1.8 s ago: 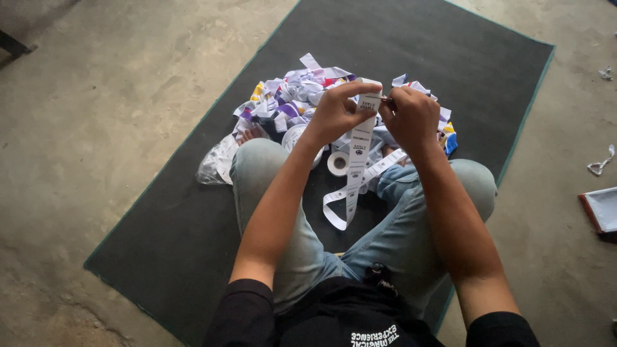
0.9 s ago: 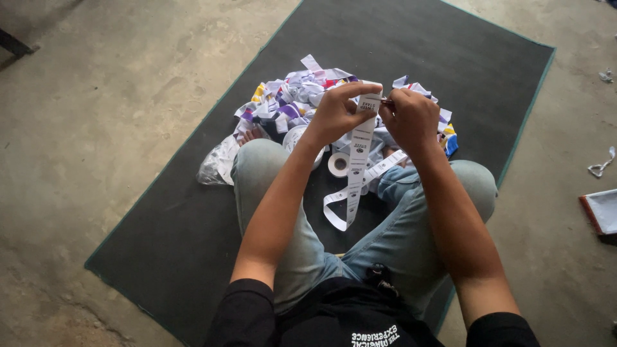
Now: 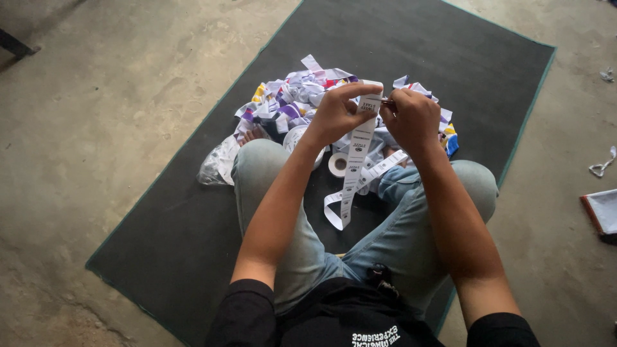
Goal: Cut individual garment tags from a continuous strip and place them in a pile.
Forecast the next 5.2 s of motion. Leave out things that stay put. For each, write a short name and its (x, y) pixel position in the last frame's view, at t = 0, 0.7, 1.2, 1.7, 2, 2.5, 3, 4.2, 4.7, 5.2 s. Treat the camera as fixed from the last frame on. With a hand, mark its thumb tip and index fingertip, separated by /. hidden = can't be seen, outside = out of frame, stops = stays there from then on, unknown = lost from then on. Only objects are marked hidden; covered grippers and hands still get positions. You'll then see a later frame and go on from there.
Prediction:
white printed tag strip: (355, 164) (357, 164) (355, 164) (354, 166) (352, 165) (350, 164) (356, 162) (375, 152) (379, 135) (375, 130)
black thread snips: (389, 103) (387, 103) (387, 104) (384, 100) (384, 101) (386, 101) (389, 100) (409, 115) (416, 117) (412, 114)
single white garment tag: hidden hidden hidden hidden hidden hidden (365, 78) (314, 146) (308, 149) (303, 146)
left hand: (374, 113)/(382, 86) (374, 114)/(382, 87) (375, 116)/(382, 89) (376, 117)/(384, 91) (377, 116)/(386, 89) (374, 113)/(382, 85) (374, 102)/(375, 71) (317, 146)/(321, 138) (311, 154)/(310, 147) (302, 153)/(295, 143)
right hand: (385, 104)/(390, 108) (386, 106)/(392, 109) (386, 104)/(392, 109) (383, 105)/(392, 110) (382, 104)/(390, 110) (385, 108)/(393, 111) (370, 119)/(373, 110) (382, 124)/(387, 124) (386, 124)/(389, 124) (381, 123)/(383, 121)

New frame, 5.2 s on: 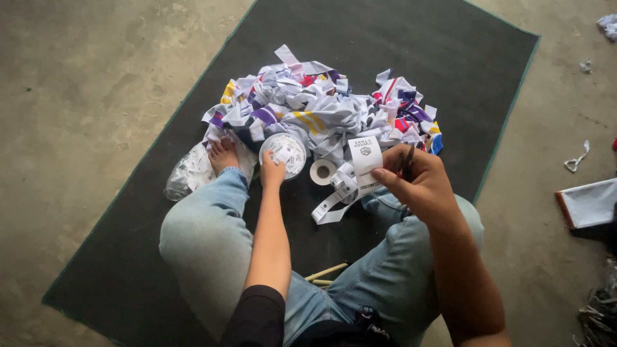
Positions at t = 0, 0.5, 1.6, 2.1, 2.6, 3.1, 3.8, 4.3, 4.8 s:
white printed tag strip: (364, 179) (368, 184) (361, 194) (353, 191) (338, 210) (343, 212) (344, 206) (350, 207) (354, 208)
black thread snips: (408, 163) (413, 142) (389, 140) (383, 129) hidden hidden hidden hidden hidden
left hand: (279, 163)/(271, 152) (321, 116)/(320, 111) (358, 171)/(337, 127) (351, 173)/(358, 160) (341, 168)/(339, 152) (346, 175)/(342, 150) (352, 176)/(345, 150) (356, 179)/(352, 153) (356, 178)/(352, 152)
right hand: (372, 172)/(374, 168) (378, 150)/(387, 147) (361, 156)/(369, 150) (357, 146)/(362, 136) (367, 141)/(375, 151) (367, 141)/(381, 155) (360, 146)/(371, 158) stops

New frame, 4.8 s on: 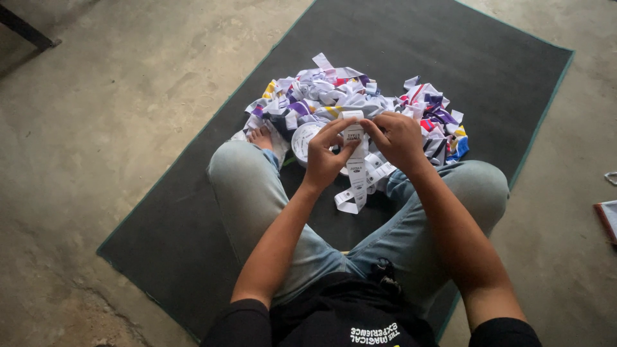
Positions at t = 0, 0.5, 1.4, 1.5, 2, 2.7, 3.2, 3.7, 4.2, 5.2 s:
white printed tag strip: (357, 170) (353, 173) (355, 173) (356, 173) (357, 173) (354, 173) (343, 160) (352, 175) (375, 165) (373, 146)
black thread snips: hidden hidden hidden hidden hidden hidden (363, 139) (354, 154) (380, 144) (381, 132)
single white garment tag: hidden hidden hidden hidden hidden hidden hidden (321, 89) (312, 151) (318, 142)
left hand: (359, 140)/(356, 115) (359, 139)/(356, 114) (360, 142)/(358, 116) (360, 141)/(359, 116) (361, 142)/(359, 117) (359, 142)/(354, 116) (335, 115)/(319, 89) (326, 93)/(311, 81) (310, 148)/(309, 146) (330, 150)/(318, 142)
right hand: (363, 121)/(375, 134) (363, 119)/(374, 134) (361, 121)/(373, 137) (360, 124)/(373, 137) (360, 120)/(371, 138) (359, 125)/(375, 136) (361, 129)/(361, 144) (357, 136)/(351, 152) (391, 122)/(376, 138) (387, 115)/(369, 129)

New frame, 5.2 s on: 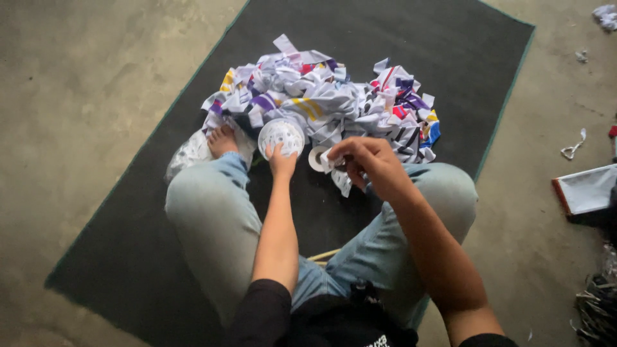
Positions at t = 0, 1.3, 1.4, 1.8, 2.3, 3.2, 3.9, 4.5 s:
white printed tag strip: (339, 175) (310, 199) (310, 202) (337, 207) (351, 181) (339, 213) (344, 214) (350, 207)
left hand: (296, 153)/(282, 144) (294, 174)/(274, 146) (296, 173)/(251, 139) (339, 184)/(299, 140) (360, 195)/(365, 180) (347, 195)/(344, 163) (350, 189)/(350, 165) (361, 195)/(356, 161)
right hand: (353, 141)/(333, 155) (337, 227)/(327, 224) (341, 229)/(329, 226) (366, 183)/(342, 173) (393, 153)/(361, 146) (375, 152)/(372, 175) (380, 154)/(374, 179) (375, 157)/(375, 181)

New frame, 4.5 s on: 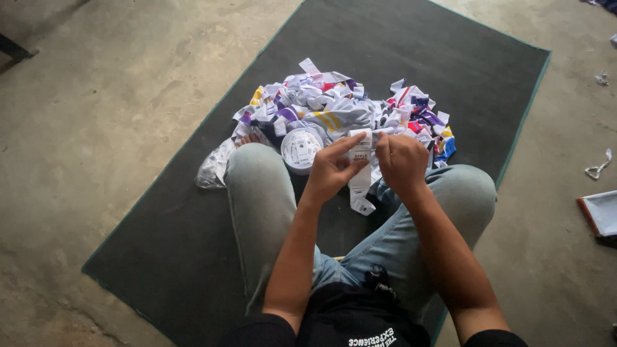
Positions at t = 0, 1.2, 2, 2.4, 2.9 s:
left hand: (369, 163)/(365, 131) (366, 164)/(364, 131) (366, 165)/(364, 132) (347, 145)/(335, 120) (339, 145)/(342, 144)
right hand: (383, 135)/(384, 159) (380, 136)/(387, 163) (382, 134)/(386, 162) (386, 132)/(364, 156) (391, 130)/(377, 155)

